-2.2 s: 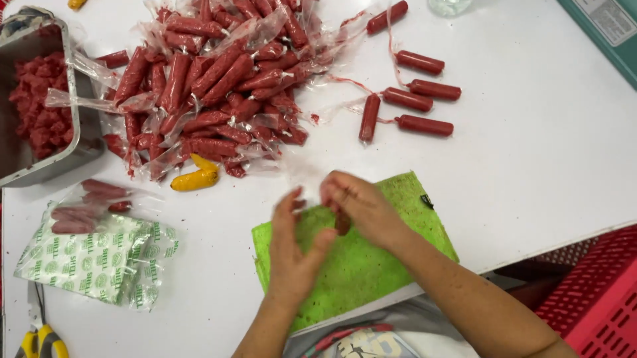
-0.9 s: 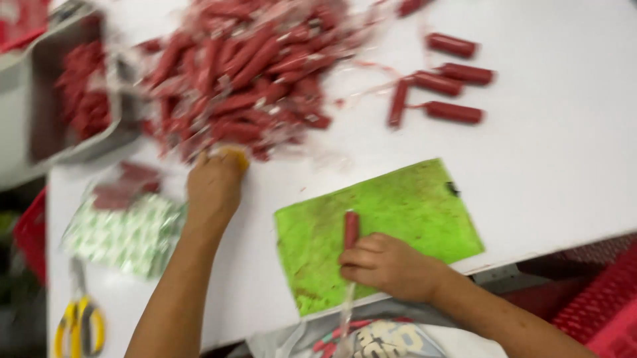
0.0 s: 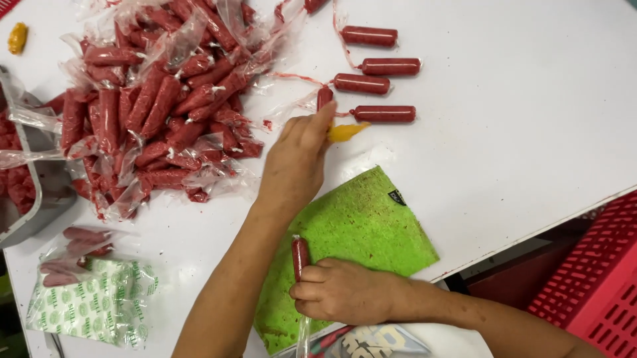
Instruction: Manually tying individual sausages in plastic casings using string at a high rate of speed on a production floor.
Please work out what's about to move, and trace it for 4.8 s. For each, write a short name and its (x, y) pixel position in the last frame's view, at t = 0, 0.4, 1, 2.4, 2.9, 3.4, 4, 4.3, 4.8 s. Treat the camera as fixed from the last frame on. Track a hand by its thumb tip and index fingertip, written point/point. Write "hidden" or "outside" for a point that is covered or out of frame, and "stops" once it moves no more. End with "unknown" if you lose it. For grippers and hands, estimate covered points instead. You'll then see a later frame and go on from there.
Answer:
yellow tape-wrapped tool: (343, 131) (151, 245) (172, 238) stops
red sausage in plastic casing: (301, 260) (307, 248) outside (302, 271) (311, 275) (323, 192) (338, 85) stops
red sausage in plastic casing: hidden hidden hidden hidden hidden hidden (260, 291) (231, 318) (258, 347)
left hand: (321, 140)/(323, 106) (203, 285)/(194, 273) outside (303, 293)/(277, 289) (271, 289)/(285, 292) (189, 108)/(157, 92) (254, 327)/(239, 282) (233, 291)/(242, 277) outside
right hand: (304, 307)/(301, 305) (298, 284)/(295, 278) outside (288, 297)/(275, 284) (280, 287)/(274, 269) (289, 144)/(274, 108) (281, 202)/(273, 227) (233, 294)/(230, 296) (279, 325)/(291, 326)

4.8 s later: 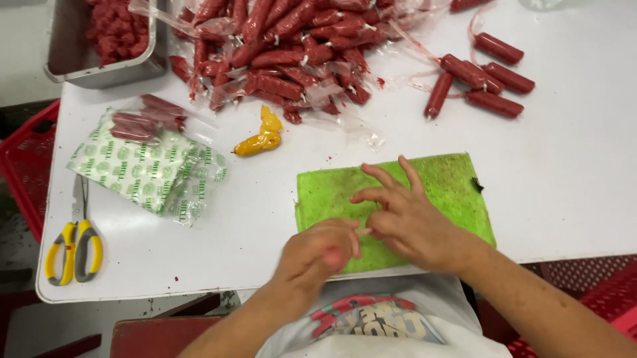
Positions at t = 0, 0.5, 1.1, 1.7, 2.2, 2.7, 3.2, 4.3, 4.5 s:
red sausage in plastic casing: (370, 229) (387, 287) (379, 165) (383, 204) (389, 196) (405, 141) (420, 85) stops
red sausage in plastic casing: hidden hidden hidden hidden hidden (206, 58) (355, 158) (379, 243) (384, 320)
left hand: (323, 243)/(334, 242) (352, 308)/(359, 310) (387, 197)/(385, 200) (388, 215)/(373, 202) (386, 186)/(398, 190) (230, 93)/(231, 83) (318, 110)/(285, 44) (360, 289)/(364, 303) (365, 277)/(372, 280)
right hand: (371, 229)/(377, 236) (395, 310)/(393, 314) (395, 184)/(393, 188) (382, 212)/(381, 199) (383, 190)/(375, 182) (439, 84)/(439, 60) (330, 128)/(324, 148) (388, 279)/(382, 286) (429, 322)/(420, 329)

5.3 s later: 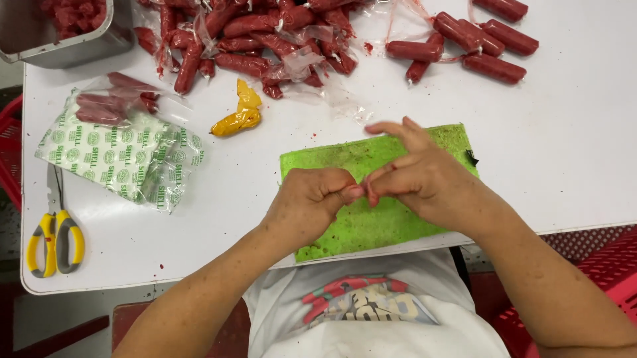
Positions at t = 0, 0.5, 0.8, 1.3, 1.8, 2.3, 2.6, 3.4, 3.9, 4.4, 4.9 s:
red sausage in plastic casing: (370, 189) (360, 193) (386, 176) (399, 136) (426, 94) stops
red sausage in plastic casing: hidden hidden hidden hidden (278, 124) (320, 163) (335, 160) (364, 174) (414, 174) (374, 186) (380, 200)
left hand: (360, 189)/(355, 200) (369, 202)/(351, 190) (365, 174)/(368, 161) (300, 93)/(309, 83) (284, 37)/(279, 43) (308, 49)/(324, 80) (353, 170)/(340, 107) (439, 217)/(436, 213) (422, 135)/(425, 144) (338, 231)/(343, 197) (376, 174)/(389, 182)
right hand: (372, 191)/(367, 200) (364, 194)/(358, 185) (360, 178)/(378, 155) (375, 106)/(370, 113) (311, 59)/(294, 41) (330, 159)/(332, 168) (379, 121)/(367, 128) (473, 179)/(455, 152) (427, 164)/(395, 166) (365, 205)/(357, 201) (386, 195)/(376, 210)

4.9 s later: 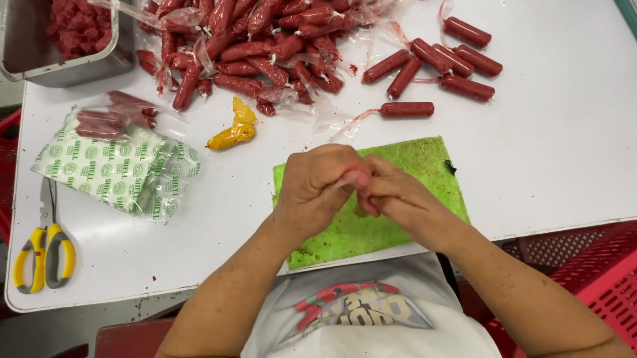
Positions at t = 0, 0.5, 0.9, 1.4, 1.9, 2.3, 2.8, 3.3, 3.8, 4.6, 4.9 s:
red sausage in plastic casing: (368, 202) (356, 200) (367, 317) (331, 167) (360, 201) (371, 187) (357, 202) (448, 95) stops
red sausage in plastic casing: (187, 87) (187, 87) (187, 87) (187, 87) (187, 87) (187, 87) (187, 87) (199, 83) (324, 184) (347, 200) (359, 199)
left hand: (364, 172)/(375, 181) (320, 236)/(346, 262) (352, 283)/(351, 290) (359, 191)/(362, 198) (371, 229)/(361, 190) (354, 195)/(334, 167) (314, 155)/(326, 151) (215, 107)/(211, 108) (310, 142)/(338, 151) (339, 170)/(348, 191) (360, 187)/(361, 208)
right hand: (374, 198)/(366, 212) (340, 241)/(340, 236) (385, 306)/(390, 312) (356, 172)/(356, 173) (364, 206)/(357, 208) (347, 191)/(361, 177) (344, 178)/(337, 192) (330, 161)/(319, 154) (314, 180)/(305, 190) (343, 188)/(348, 203) (347, 186)/(359, 205)

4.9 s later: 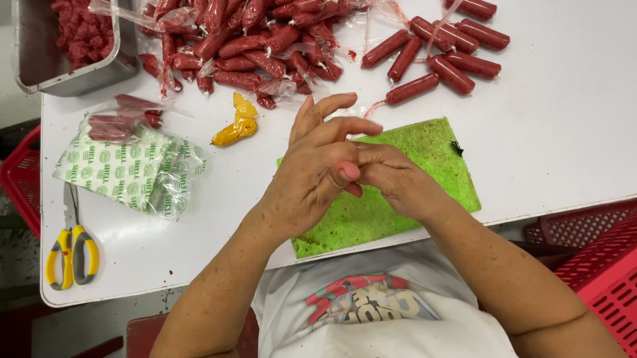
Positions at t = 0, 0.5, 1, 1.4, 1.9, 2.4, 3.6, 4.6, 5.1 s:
red sausage in plastic casing: (352, 184) (367, 202) (357, 292) (324, 179) (356, 198) (360, 176) (451, 23) stops
red sausage in plastic casing: hidden hidden hidden hidden hidden hidden (299, 99) (332, 166) (365, 169)
left hand: (347, 171)/(357, 194) (278, 220)/(324, 201) (348, 266)/(343, 269) (358, 192)/(365, 209) (359, 202)/(348, 176) (341, 180)/(324, 158) (305, 112)/(291, 82) (324, 101)/(344, 132) (284, 193)/(303, 152)
right hand: (342, 172)/(357, 191) (353, 212)/(356, 218) (382, 290)/(377, 294) (351, 174)/(350, 172) (357, 197)/(351, 201) (341, 178)/(348, 159) (324, 148)/(322, 94) (347, 153)/(328, 166) (349, 178)/(345, 178)

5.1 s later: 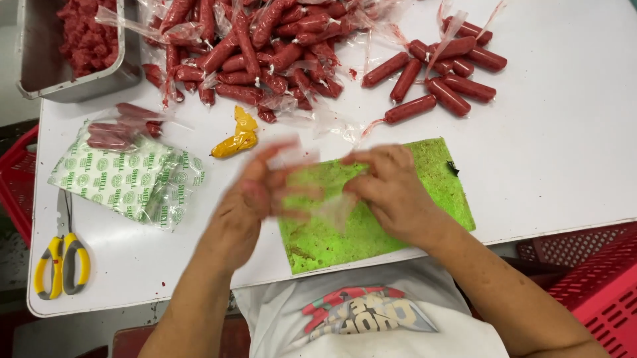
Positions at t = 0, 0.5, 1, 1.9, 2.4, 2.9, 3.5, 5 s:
red sausage in plastic casing: (368, 187) (366, 291) (325, 178) (345, 216) (354, 196) (379, 149) (409, 80) (409, 80)
red sausage in plastic casing: hidden hidden hidden hidden hidden hidden (293, 47) (328, 201)
left hand: (288, 209)/(308, 168) (352, 292)/(349, 296) (352, 195)/(359, 206) (351, 212)/(339, 210) (352, 182)/(353, 171) (308, 72)/(311, 62) outside (368, 220)/(370, 236)
right hand: (351, 194)/(347, 193) (387, 300)/(388, 313) (346, 178)/(345, 178) (350, 222)/(340, 211) (349, 188)/(362, 164) (363, 121)/(357, 132) (292, 24)/(274, 38) (356, 196)/(357, 193)

